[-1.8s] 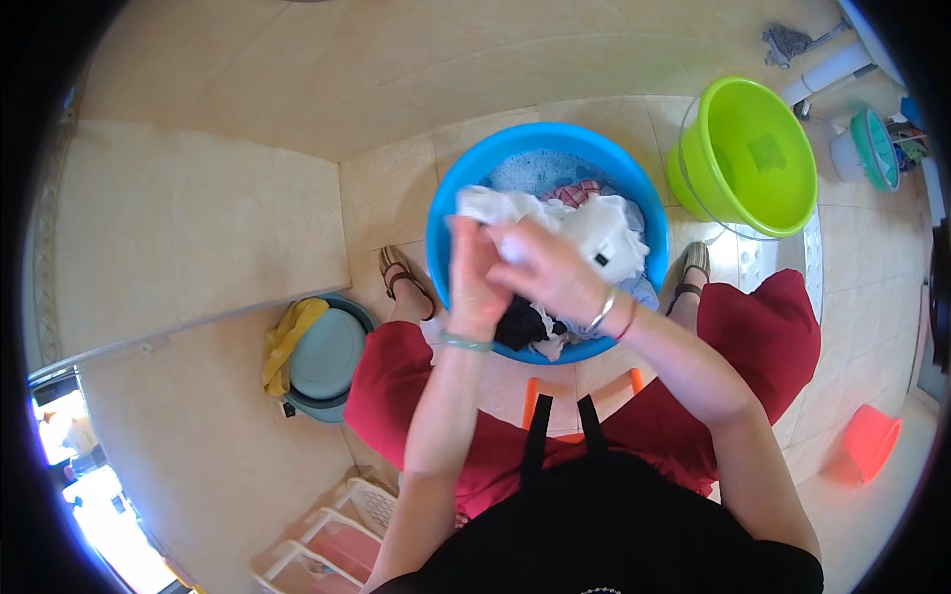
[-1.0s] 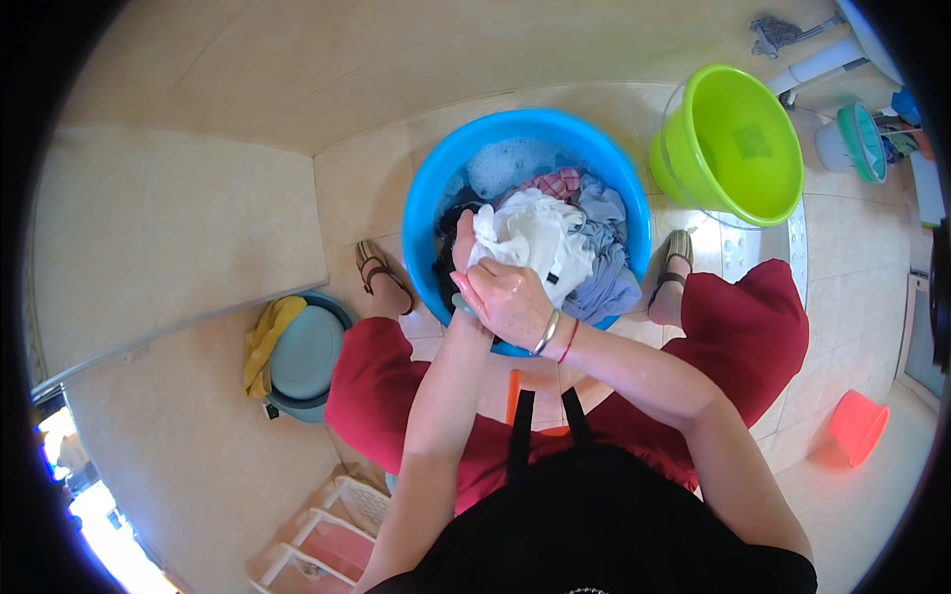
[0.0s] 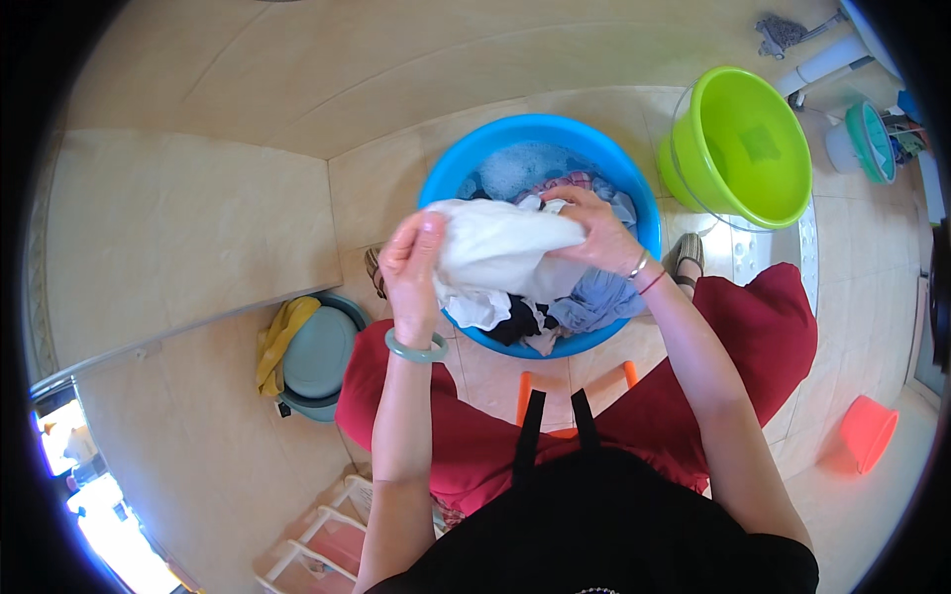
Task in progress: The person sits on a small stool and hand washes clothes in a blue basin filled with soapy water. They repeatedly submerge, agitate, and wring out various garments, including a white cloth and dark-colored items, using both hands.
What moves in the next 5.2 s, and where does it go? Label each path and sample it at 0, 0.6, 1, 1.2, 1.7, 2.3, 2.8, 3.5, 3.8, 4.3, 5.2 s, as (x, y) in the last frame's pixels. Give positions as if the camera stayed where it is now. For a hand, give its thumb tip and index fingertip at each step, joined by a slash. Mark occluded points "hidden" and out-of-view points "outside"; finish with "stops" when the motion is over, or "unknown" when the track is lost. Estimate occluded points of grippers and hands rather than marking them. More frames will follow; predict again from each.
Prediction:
white garment: (502, 249) (551, 237) (544, 223) (546, 218) (540, 224) (550, 268) (533, 261) (503, 220) (538, 233) (537, 251) (546, 262)
left hand: (424, 222)/(439, 208) (487, 214)/(508, 230) (495, 226)/(515, 218) (498, 231)/(515, 221) (494, 232)/(506, 223) (517, 228)/(535, 224) (525, 247)/(499, 218) (426, 211)/(444, 185) (470, 202)/(474, 186) (512, 218)/(531, 205) (517, 232)/(541, 219)
right hand: (550, 257)/(543, 216) (480, 294)/(486, 285) (485, 273)/(499, 274) (495, 257)/(507, 253) (485, 266)/(503, 269) (538, 207)/(547, 215) (517, 237)/(507, 182) (544, 202)/(542, 177) (518, 282)/(512, 228) (525, 193)/(537, 202) (533, 203)/(540, 201)

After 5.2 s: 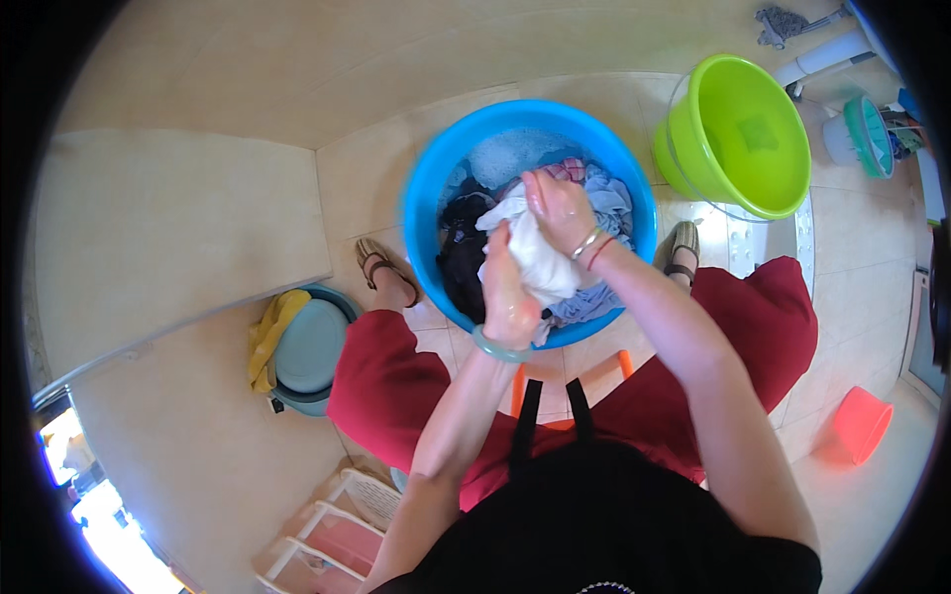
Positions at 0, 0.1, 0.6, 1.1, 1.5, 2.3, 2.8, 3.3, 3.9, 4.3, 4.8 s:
white garment: (535, 252) (533, 250) (515, 245) (509, 236) (517, 220) (531, 218) (517, 176) (539, 212) (529, 226) (530, 214) (503, 168)
left hand: (505, 222)/(529, 208) (492, 226)/(517, 216) (489, 236)/(483, 217) (439, 250)/(397, 197) (459, 223)/(464, 211) (449, 196)/(465, 162) (458, 193)/(489, 194) (490, 211)/(504, 200) (514, 214)/(532, 212) (491, 209)/(500, 225) (424, 149)/(452, 155)
right hand: (521, 192)/(528, 189) (530, 183)/(542, 189) (485, 255)/(479, 181) (548, 224)/(552, 205) (557, 223)/(560, 193) (476, 344)/(436, 324) (491, 192)/(504, 201) (481, 245)/(492, 239) (532, 190)/(543, 192) (490, 248)/(500, 246) (523, 119)/(529, 113)

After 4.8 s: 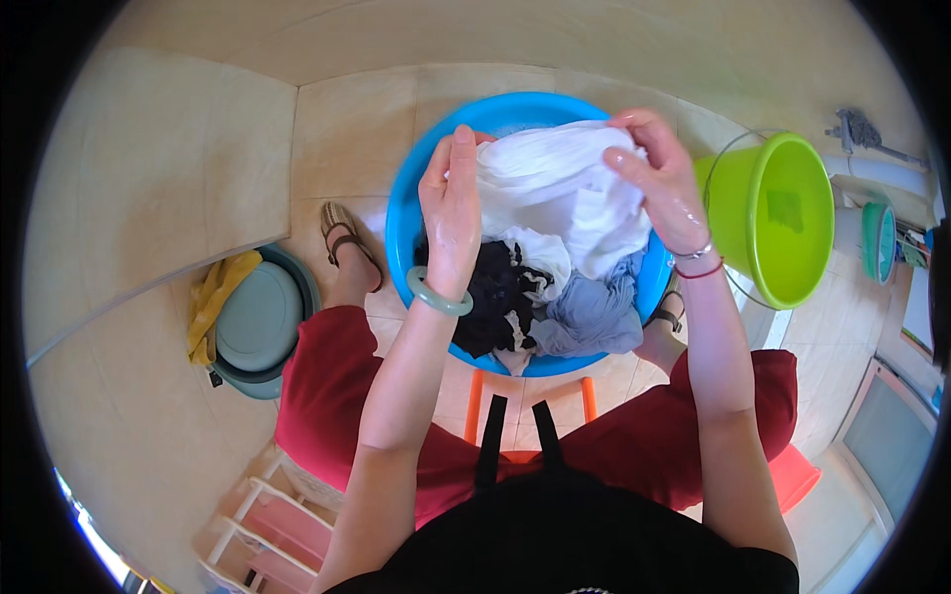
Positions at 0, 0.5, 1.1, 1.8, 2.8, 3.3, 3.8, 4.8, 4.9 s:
white garment: (557, 193) (530, 212) (540, 243) (534, 222) (546, 232) (531, 205) (539, 241) (569, 227) (569, 229)
left hand: (461, 134)/(492, 150) (515, 200)/(524, 175) (506, 191)/(504, 182) (510, 182)/(544, 176) (527, 206)/(535, 209) (505, 187)/(496, 170) (514, 191)/(505, 172) (524, 166)/(575, 171) (523, 168)/(575, 179)
right hand: (608, 145)/(610, 136) (535, 201)/(531, 181) (547, 185)/(550, 178) (478, 329)/(466, 281) (568, 207)/(569, 210) (544, 187)/(548, 154) (553, 195)/(545, 180) (492, 297)/(497, 269) (494, 293)/(503, 269)

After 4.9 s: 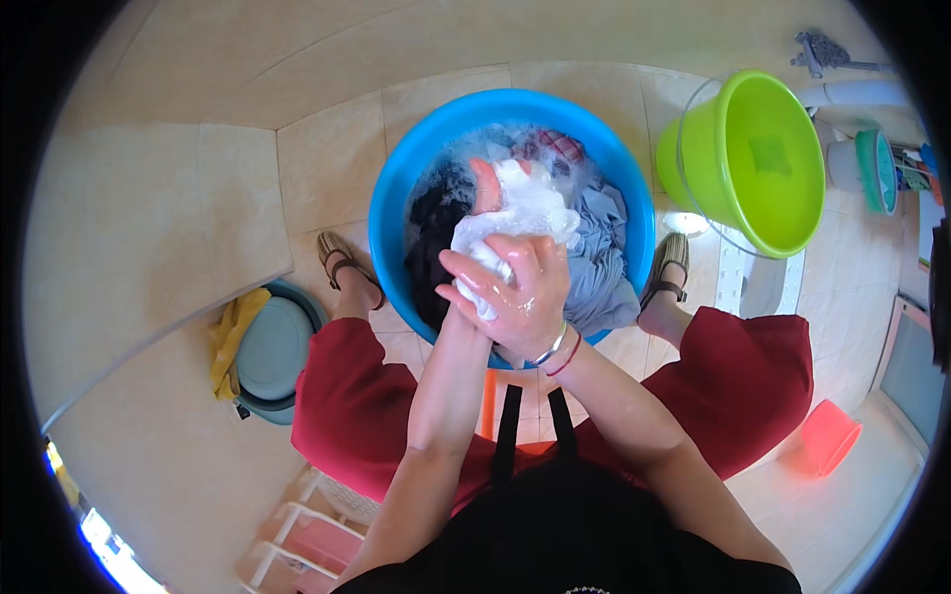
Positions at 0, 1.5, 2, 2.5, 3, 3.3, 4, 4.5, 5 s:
white garment: (517, 214) (521, 233) (515, 217) (511, 206) (524, 216) (518, 208) (503, 190) (519, 224) (516, 212)
left hand: (466, 165)/(518, 164) (494, 195)/(487, 175) (474, 159)/(481, 153) (463, 179)/(504, 167) (477, 187)/(505, 187) (476, 200)/(489, 209) (475, 183)/(444, 170) (486, 193)/(483, 177) (486, 155)/(488, 156)
right hand: (458, 287)/(453, 263) (516, 197)/(512, 173) (502, 166)/(492, 162) (468, 298)/(454, 267) (473, 254)/(489, 252) (490, 237)/(495, 233) (535, 158)/(532, 141) (515, 187)/(518, 178) (509, 160)/(501, 153)

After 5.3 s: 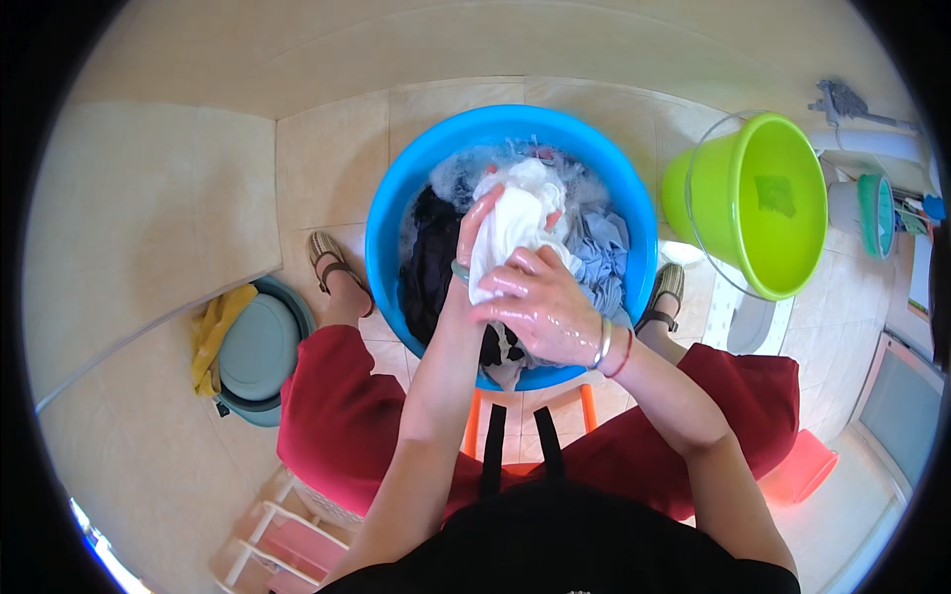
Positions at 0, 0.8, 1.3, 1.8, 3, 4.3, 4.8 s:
white garment: (517, 220) (547, 251) (534, 263) (529, 269) (523, 286) (574, 280) (557, 305)
left hand: (484, 186)/(512, 168) (495, 218)/(519, 231) (500, 258)/(493, 249) (493, 293)/(471, 254) (562, 339)/(534, 275) (463, 281)/(500, 256) (537, 303)/(570, 250)
right hand: (508, 312)/(481, 311) (488, 299)/(505, 301) (564, 238)/(565, 242) (571, 299)/(573, 283) (570, 335)/(538, 278) (689, 209)/(663, 193) (579, 302)/(582, 260)

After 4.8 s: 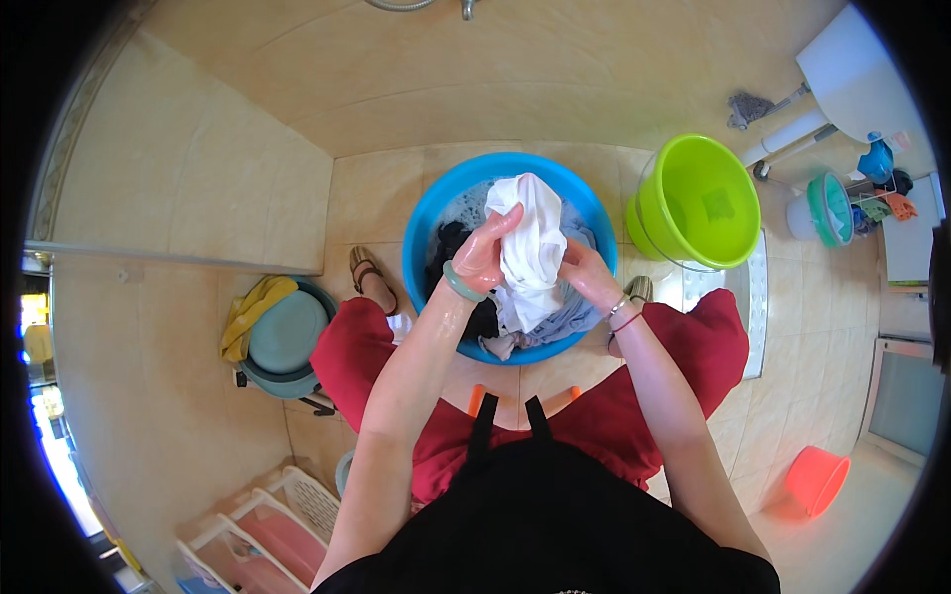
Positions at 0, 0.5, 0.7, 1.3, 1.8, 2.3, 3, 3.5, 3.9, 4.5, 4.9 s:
white garment: (528, 245) (522, 237) (530, 237) (531, 216) (534, 225) (544, 240) (541, 238) (546, 219) (570, 218) (522, 215) (502, 238)
left hand: (508, 208)/(529, 197) (523, 249)/(520, 203) (503, 267)/(499, 228) (498, 193)/(527, 188) (483, 213)/(484, 207) (498, 255)/(502, 262) (517, 266)/(516, 242) (489, 207)/(480, 189) (534, 184)/(536, 175) (528, 169)/(549, 139) (411, 231)/(420, 205)
right hand: (546, 256)/(548, 235) (555, 237)/(552, 228) (585, 207)/(578, 205) (577, 224)/(582, 216) (549, 179)/(539, 174) (593, 183)/(561, 174) (585, 191)/(563, 202) (641, 171)/(629, 177) (503, 236)/(509, 227) (586, 225)/(566, 220) (585, 223)/(578, 217)

